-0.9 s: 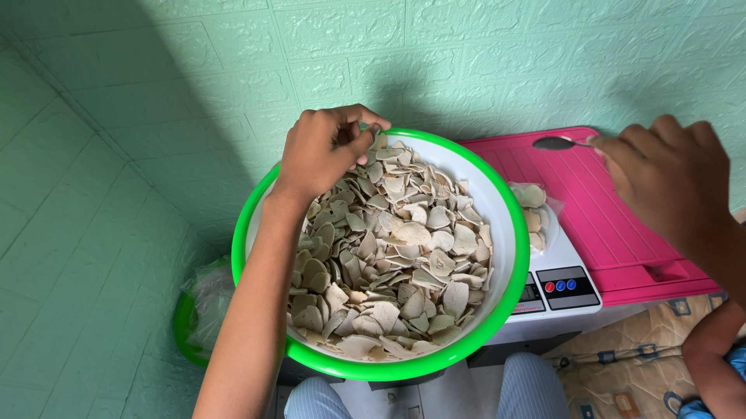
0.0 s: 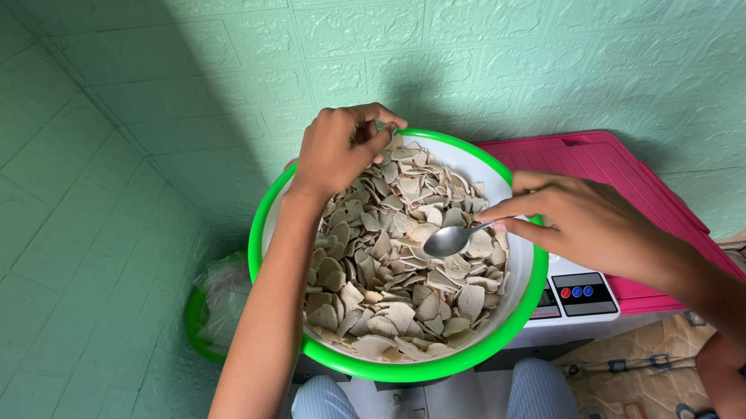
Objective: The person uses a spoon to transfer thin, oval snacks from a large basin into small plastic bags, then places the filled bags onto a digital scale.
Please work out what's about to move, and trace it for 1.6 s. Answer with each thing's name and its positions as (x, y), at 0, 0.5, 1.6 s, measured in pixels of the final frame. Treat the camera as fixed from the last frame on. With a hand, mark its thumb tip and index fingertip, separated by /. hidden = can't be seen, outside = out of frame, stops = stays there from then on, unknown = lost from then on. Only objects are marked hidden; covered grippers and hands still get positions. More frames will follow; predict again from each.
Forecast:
metal spoon: (462, 236) (407, 232) (592, 166)
right hand: (504, 226)/(478, 219) (444, 233)/(427, 237) (632, 165)/(609, 151)

